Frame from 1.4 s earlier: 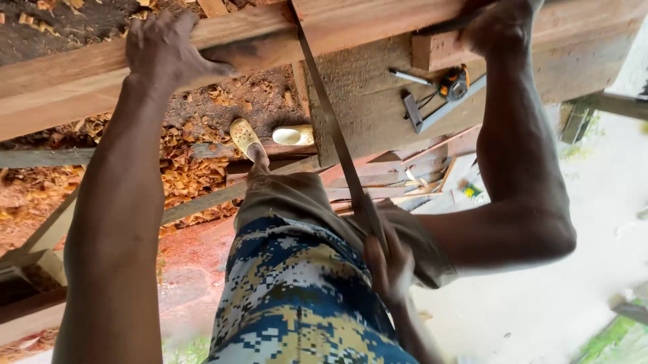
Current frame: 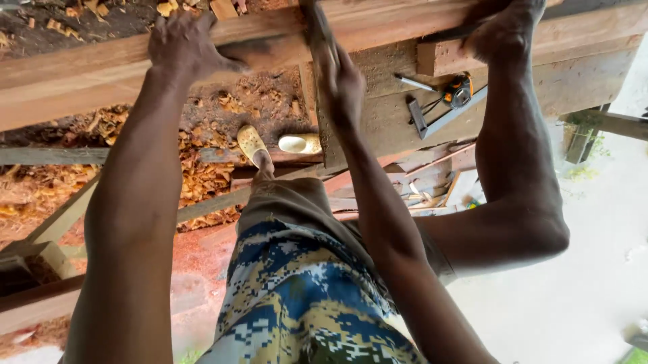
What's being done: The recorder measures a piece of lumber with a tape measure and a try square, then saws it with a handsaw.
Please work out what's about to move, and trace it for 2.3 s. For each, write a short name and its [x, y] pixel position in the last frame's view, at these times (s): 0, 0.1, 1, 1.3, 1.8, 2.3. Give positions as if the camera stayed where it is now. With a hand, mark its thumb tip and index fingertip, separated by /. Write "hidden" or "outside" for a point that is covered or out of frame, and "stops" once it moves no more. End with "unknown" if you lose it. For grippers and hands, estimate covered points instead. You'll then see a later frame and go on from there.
handsaw: [317, 28] [313, 22] [338, 132] [324, 75] [347, 144] [334, 96]
left hand: [245, 75]/[209, 20] [251, 72]/[211, 6] [242, 79]/[207, 26] stops
right hand: [327, 52]/[327, 43] [324, 48]/[322, 39] [369, 217]/[369, 195] [352, 142]/[351, 123] [389, 266]/[387, 234] [364, 177]/[365, 153]

